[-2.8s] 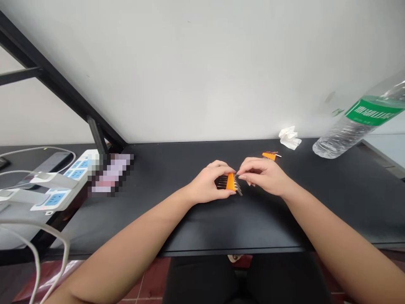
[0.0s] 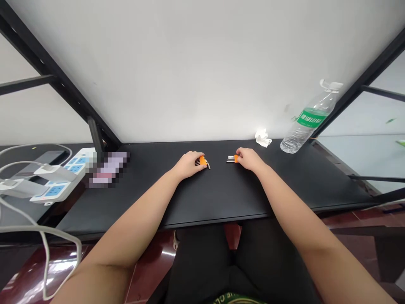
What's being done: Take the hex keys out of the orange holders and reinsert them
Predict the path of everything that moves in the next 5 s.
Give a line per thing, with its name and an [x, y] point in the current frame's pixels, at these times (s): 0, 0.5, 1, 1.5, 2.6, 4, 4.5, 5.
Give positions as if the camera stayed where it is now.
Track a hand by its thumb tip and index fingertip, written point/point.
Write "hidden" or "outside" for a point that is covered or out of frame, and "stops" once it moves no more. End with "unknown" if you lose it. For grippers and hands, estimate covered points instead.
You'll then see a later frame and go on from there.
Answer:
orange holder with dark hex keys: [202, 160] [202, 159] [201, 156] [203, 157] [205, 158] [203, 161] [195, 153] [192, 150]
orange holder for silver hex keys: [236, 159] [234, 158] [229, 156] [230, 157] [230, 154] [229, 155] [225, 156] [213, 163]
left hand: [206, 165]/[205, 156] [205, 163]/[204, 154] [204, 160]/[203, 151] [205, 162]/[206, 153] [207, 161]/[208, 153] [205, 165]/[206, 157] [197, 157]/[199, 147] [214, 167]/[214, 162]
right hand: [239, 158]/[236, 156] [237, 155]/[235, 155] [231, 157]/[231, 153] [235, 162]/[231, 153] [355, 190]/[357, 193] [235, 155]/[234, 150] [231, 160]/[226, 156] [217, 167]/[214, 168]

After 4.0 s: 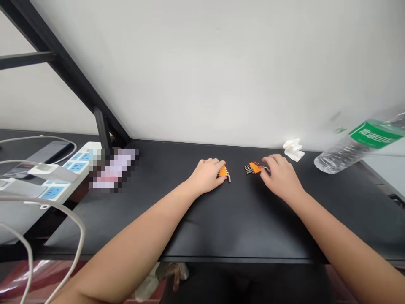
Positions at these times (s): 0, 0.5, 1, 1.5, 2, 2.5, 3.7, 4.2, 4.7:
orange holder with dark hex keys: [223, 171] [216, 161] [213, 156] stops
orange holder for silver hex keys: [255, 167] [248, 167] [234, 175] [234, 176] [232, 174] [227, 172] [231, 173] [235, 174] [233, 171]
largest silver hex key: hidden hidden hidden [240, 179] [239, 178] [234, 176] [232, 190] stops
large silver hex key: hidden hidden hidden hidden [239, 176] [234, 172] [235, 187] stops
medium-large silver hex key: hidden hidden hidden hidden [239, 173] [234, 171] [237, 185] stops
left hand: [225, 176]/[226, 166] [216, 166]/[219, 153] [236, 180]/[236, 173] [235, 178]/[232, 177] [233, 177]/[230, 178] [228, 175]/[225, 176] [230, 176]/[229, 175] [235, 176]/[234, 177] [232, 174]/[230, 175]
right hand: [263, 169]/[262, 162] [256, 174]/[250, 166] [240, 181]/[235, 182] [245, 183]/[238, 182] [244, 181]/[246, 183] [241, 188]/[235, 176] [242, 176]/[239, 173] [239, 171]/[238, 174] [245, 168]/[242, 172]

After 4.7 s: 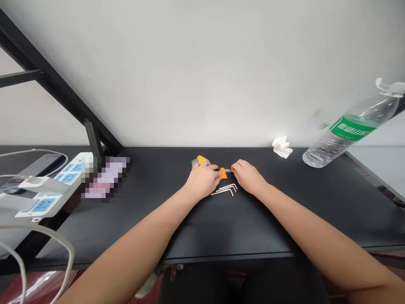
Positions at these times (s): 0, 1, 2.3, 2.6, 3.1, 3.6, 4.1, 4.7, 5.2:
orange holder for silver hex keys: [223, 173] [217, 170] [216, 167] [216, 167] [217, 170] [218, 172] [209, 174] [214, 169] [218, 173]
largest silver hex key: [223, 191] [223, 191] [226, 187] [226, 184] [225, 183] [221, 189] [222, 184] [228, 176] [231, 176]
left hand: [222, 176]/[221, 177] [217, 173]/[214, 173] [221, 188]/[222, 186] [225, 184]/[222, 183] [224, 183]/[225, 177] [219, 175]/[215, 171] [209, 179]/[212, 167] [215, 176]/[218, 162] [218, 180]/[219, 165]
right hand: [235, 169]/[233, 173] [244, 169]/[241, 171] [242, 173]/[239, 173] [237, 181]/[232, 183] [233, 184]/[232, 182] [232, 188]/[232, 191] [232, 183]/[232, 187] [240, 184]/[240, 185] [242, 178]/[238, 181]

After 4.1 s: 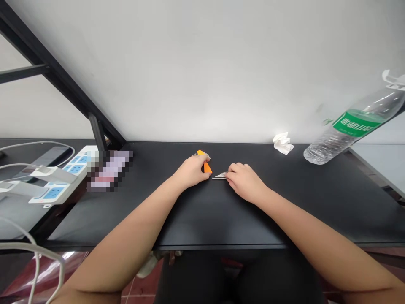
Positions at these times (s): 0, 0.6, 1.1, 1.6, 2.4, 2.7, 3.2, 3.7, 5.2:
orange holder for silver hex keys: [207, 168] [212, 164] [215, 167] [218, 172] [224, 176] [210, 165] [213, 163] [215, 164] [221, 168]
largest silver hex key: [220, 178] [226, 171] [228, 170] [236, 174] [231, 182] [218, 171] [218, 171] [221, 173] hidden
large silver hex key: hidden [225, 178] [225, 178] [225, 178] [225, 178] [225, 178] [226, 188] [227, 172] [227, 173]
left hand: [207, 173]/[210, 162] [212, 170]/[216, 156] [216, 174]/[217, 160] [220, 176]/[223, 165] [225, 181]/[229, 167] [214, 172]/[216, 157] [214, 171]/[216, 147] [216, 172]/[218, 150] [221, 172]/[225, 153]
right hand: [229, 178]/[229, 182] [237, 178]/[237, 180] [239, 172]/[234, 175] [239, 173]/[239, 175] [225, 179]/[225, 182] [232, 179]/[229, 181] [239, 188]/[239, 190] [234, 175]/[237, 176] [227, 169]/[224, 175]

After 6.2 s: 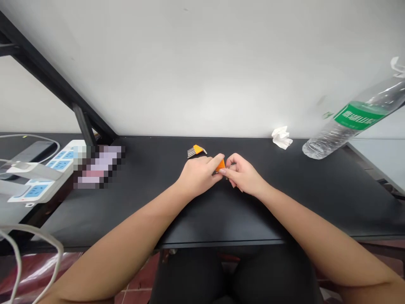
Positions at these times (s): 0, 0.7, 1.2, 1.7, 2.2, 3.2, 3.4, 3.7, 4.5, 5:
orange holder for silver hex keys: [220, 166] [210, 159] [214, 163] [211, 161] [208, 158] [216, 167] [216, 167] [218, 170] [214, 165] [212, 163]
large silver hex key: [222, 172] [216, 166] hidden hidden hidden hidden hidden hidden hidden hidden
medium-large silver hex key: hidden [229, 178] [226, 168] [226, 175] [212, 165] hidden hidden hidden hidden hidden
medium silver hex key: hidden [226, 170] [226, 170] [225, 169] [225, 169] [226, 170] [226, 168] [226, 169] [217, 170] hidden
left hand: [220, 170]/[221, 158] [209, 164]/[213, 151] [212, 167]/[217, 154] [221, 172]/[226, 164] [207, 165]/[212, 149] [215, 172]/[222, 160] [215, 172]/[222, 160] [216, 173]/[224, 163] [213, 171]/[219, 159] [212, 170]/[218, 156]
right hand: [222, 167]/[229, 168] [240, 181]/[240, 183] [231, 175]/[232, 174] [222, 167]/[230, 172] [233, 171]/[228, 172] [234, 177]/[233, 177] [232, 176]/[233, 176] [229, 171]/[233, 174] [230, 171]/[227, 169] [239, 175]/[239, 178]

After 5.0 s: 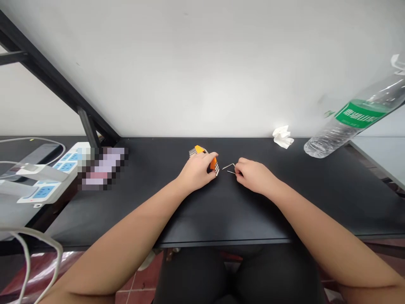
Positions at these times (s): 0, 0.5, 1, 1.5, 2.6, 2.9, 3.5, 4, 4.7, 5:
orange holder for silver hex keys: [213, 163] [218, 167] [220, 172] [219, 170] [221, 170] [215, 167] [215, 166] [215, 166] [220, 168] [219, 168]
small silver hex key: [231, 172] [226, 168] [227, 170] [227, 168] [226, 170] [220, 170] hidden hidden hidden hidden
thin silver hex key: [228, 167] hidden hidden hidden hidden [227, 166] [228, 169] [231, 177] [230, 162] [230, 161]
left hand: [213, 170]/[219, 156] [217, 173]/[225, 159] [218, 176]/[227, 163] [217, 174]/[225, 162] [221, 177]/[227, 163] [216, 174]/[222, 160] [216, 173]/[221, 158] [216, 174]/[221, 158] [219, 175]/[224, 162] [219, 175]/[224, 161]
right hand: [240, 174]/[240, 178] [235, 177]/[233, 176] [235, 176]/[232, 176] [235, 175]/[233, 175] [227, 168]/[231, 170] [236, 167]/[230, 168] [237, 172]/[234, 175] [238, 176]/[237, 178] [239, 164]/[242, 166] [240, 163]/[242, 165]

